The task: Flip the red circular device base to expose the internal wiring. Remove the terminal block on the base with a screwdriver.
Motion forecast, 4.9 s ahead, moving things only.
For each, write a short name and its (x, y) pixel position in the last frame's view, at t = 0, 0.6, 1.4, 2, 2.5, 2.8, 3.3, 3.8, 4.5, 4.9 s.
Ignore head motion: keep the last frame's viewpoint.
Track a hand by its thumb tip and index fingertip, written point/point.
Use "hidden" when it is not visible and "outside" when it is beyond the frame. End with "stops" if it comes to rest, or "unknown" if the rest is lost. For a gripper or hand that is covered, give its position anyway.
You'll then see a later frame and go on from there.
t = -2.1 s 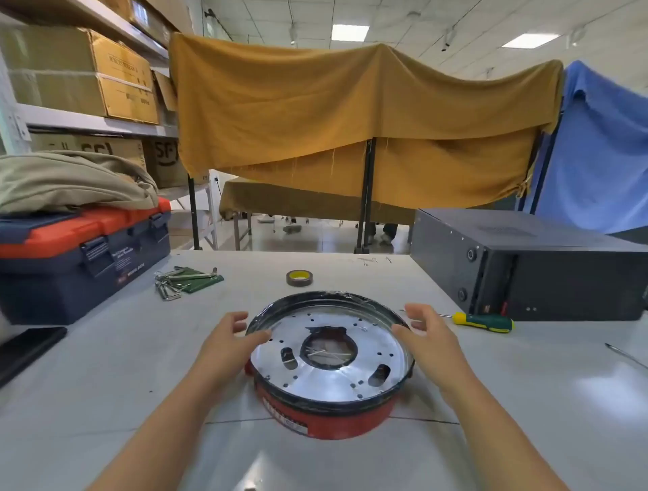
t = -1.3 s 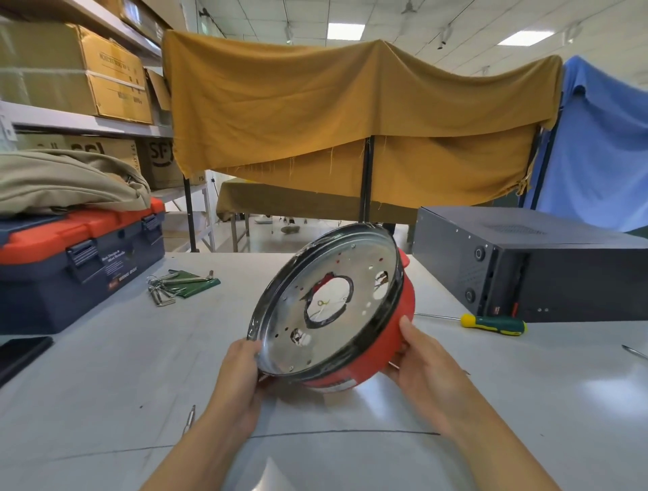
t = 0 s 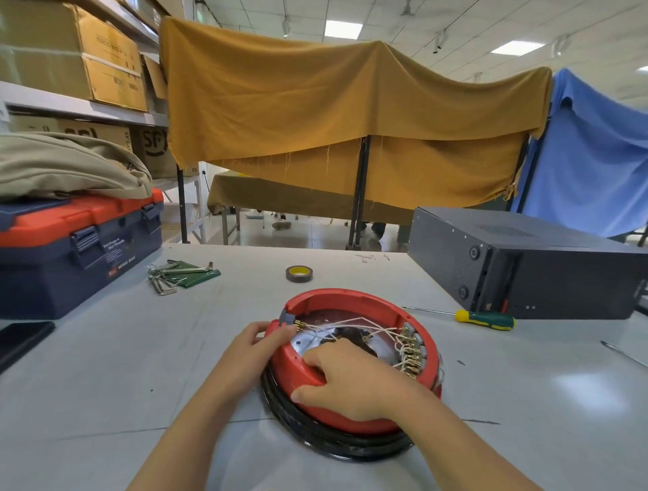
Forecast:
red circular device base: (350, 373) (346, 375) (348, 376) (347, 376) (350, 374) (360, 376) (360, 376) (360, 376) (356, 392) (354, 387)
green and yellow screwdriver: (470, 317) (470, 317) (470, 317) (463, 329) (434, 305) (384, 309) (378, 272) (412, 262) (409, 274) (391, 272)
left hand: (295, 328)/(290, 325) (287, 337)/(287, 330) (280, 335)/(302, 318) (281, 337)/(301, 319) (289, 322)/(301, 310) (352, 318)/(360, 284) (373, 286)/(385, 257) (299, 293)/(291, 278) (291, 334)/(306, 322) (300, 326)/(312, 317)
right hand: (285, 390)/(319, 388) (396, 335)/(397, 317) (436, 324)/(422, 305) (426, 316)/(417, 316) (398, 263)/(395, 257) (355, 273)/(339, 267) (346, 302)/(334, 293) (384, 264)/(377, 273) (384, 278)/(382, 285) (368, 269)/(375, 281)

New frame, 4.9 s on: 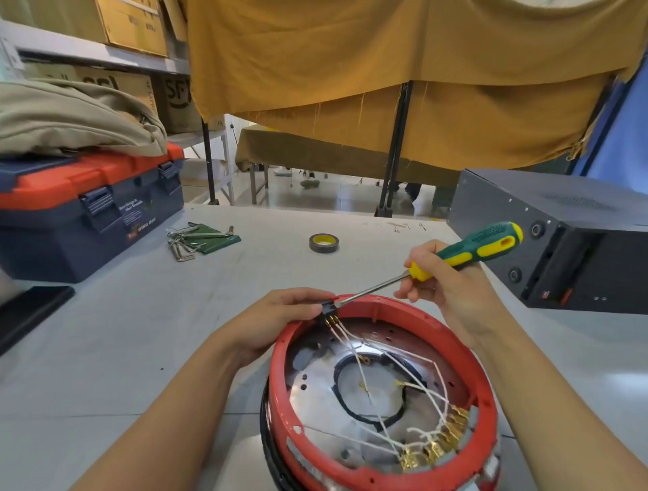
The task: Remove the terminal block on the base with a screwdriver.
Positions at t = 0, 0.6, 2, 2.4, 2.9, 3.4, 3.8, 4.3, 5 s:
red circular device base: (380, 397) (372, 410) (376, 419) (377, 419) (373, 417) stops
green and yellow screwdriver: (437, 263) (462, 295) (452, 289) (443, 292) (453, 288) (451, 289) (448, 290) (441, 289) (440, 291)
left hand: (320, 311)/(335, 301) (330, 319)/(351, 312) stops
right hand: (405, 253)/(413, 269) (430, 283)/(437, 299) (428, 274)/(430, 293) (418, 273)/(420, 295) (434, 267)/(431, 287) (431, 271)/(427, 291) (427, 270)/(423, 293) (421, 270)/(421, 292) (421, 272)/(419, 294)

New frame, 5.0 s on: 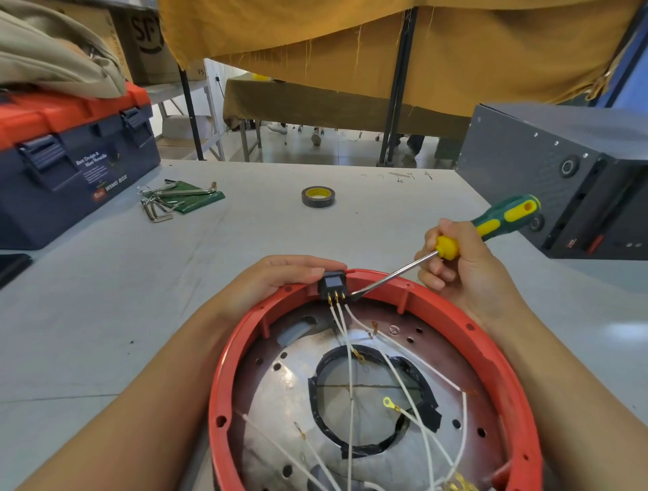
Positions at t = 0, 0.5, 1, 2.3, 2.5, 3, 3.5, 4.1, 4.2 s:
green and yellow screwdriver: (458, 241) (464, 239) (453, 244) (471, 220) (471, 220) (471, 212) (425, 216) (467, 209) (467, 209)
right hand: (432, 220)/(430, 246) (440, 218)/(435, 246) (428, 221)/(427, 250) (446, 201)/(445, 225) (445, 199)/(440, 226) (435, 193)/(433, 225) (396, 199)/(405, 231) (436, 188)/(436, 221) (435, 191)/(435, 221)

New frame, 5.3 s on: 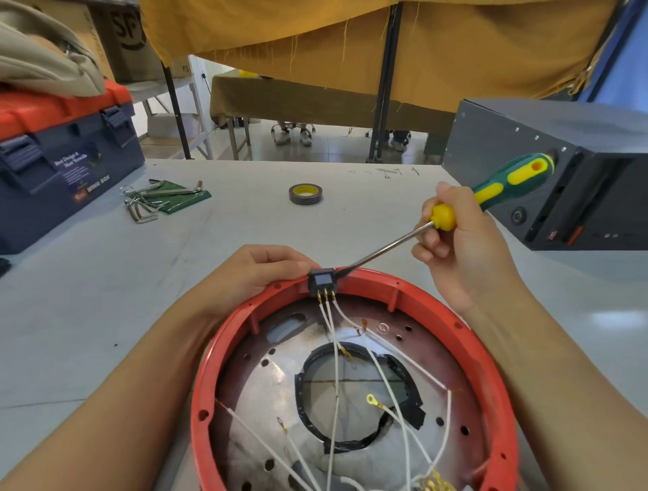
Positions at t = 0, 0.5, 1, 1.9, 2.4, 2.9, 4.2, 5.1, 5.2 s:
red circular device base: (353, 391) (348, 390) (323, 387) (313, 402) (312, 401) (310, 400) (314, 408) (323, 421) (324, 423)
green and yellow screwdriver: (457, 210) (495, 229) (533, 268) (547, 298) (547, 302) (543, 271) (559, 273) (571, 273) (570, 274)
left hand: (309, 270)/(320, 273) (295, 276)/(314, 262) (326, 260)/(350, 256) (358, 265)/(377, 263) (358, 265)/(377, 262) (356, 263)/(374, 261) (372, 293)/(379, 296) (405, 327)/(408, 326) (407, 331)/(409, 332)
right hand: (431, 186)/(427, 214) (460, 213)/(438, 226) (464, 260)/(477, 274) (482, 288)/(482, 298) (468, 288)/(485, 313) (481, 263)/(499, 288) (498, 253)/(513, 273) (510, 250)/(528, 276) (510, 250)/(528, 276)

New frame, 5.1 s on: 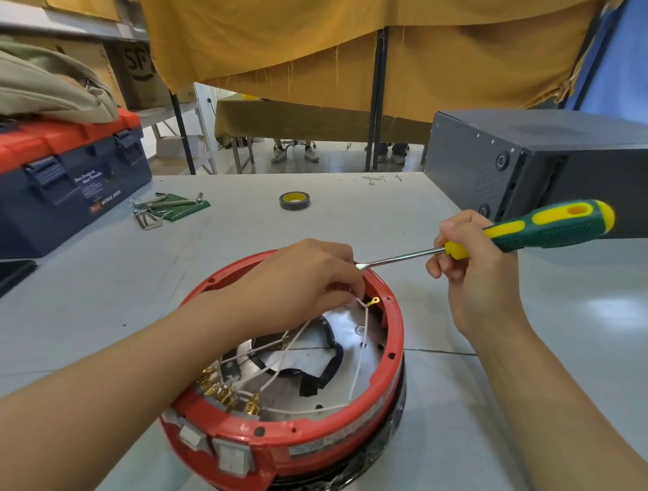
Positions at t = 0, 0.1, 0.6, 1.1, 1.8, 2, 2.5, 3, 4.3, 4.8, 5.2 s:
green and yellow screwdriver: (481, 242) (481, 243) (481, 241) (476, 241) (455, 246) (450, 250) (441, 239) (432, 229) (451, 230) (449, 229) (456, 223)
left hand: (358, 295)/(362, 295) (358, 297)/(362, 299) (340, 318)/(374, 321) (314, 254)/(325, 246) (337, 290)/(351, 245) stops
right hand: (438, 228)/(448, 246) (438, 228)/(448, 246) (439, 226)/(446, 242) (432, 225)/(440, 244) (408, 236)/(413, 253) (400, 241)/(410, 260) unknown

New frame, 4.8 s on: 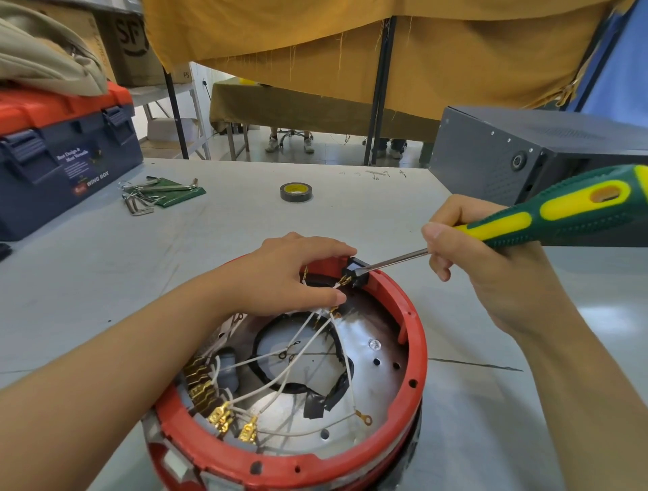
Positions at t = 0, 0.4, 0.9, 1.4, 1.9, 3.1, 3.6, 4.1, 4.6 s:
red circular device base: (288, 373) (287, 373) (287, 372) (286, 371) (286, 368) hidden hidden (303, 358) (296, 362)
green and yellow screwdriver: (486, 234) (490, 226) (490, 226) (475, 232) (502, 225) hidden hidden (435, 251) (476, 231)
short white wire with brass terminals: (297, 334) (297, 334) (298, 334) (296, 333) (293, 313) (117, 290) (129, 278) (110, 298) (110, 298)
left hand: (346, 292)/(361, 243) (347, 291)/(362, 243) (348, 297)/(338, 273) (343, 299)/(322, 305) (346, 285)/(332, 291) (135, 291)/(147, 277) (140, 281)/(129, 264) (193, 216)/(195, 212) (344, 302)/(331, 238)
right hand: (426, 224)/(436, 251) (432, 222)/(450, 245) (435, 218)/(452, 241) (422, 228)/(439, 248) (459, 205)/(471, 230) unknown

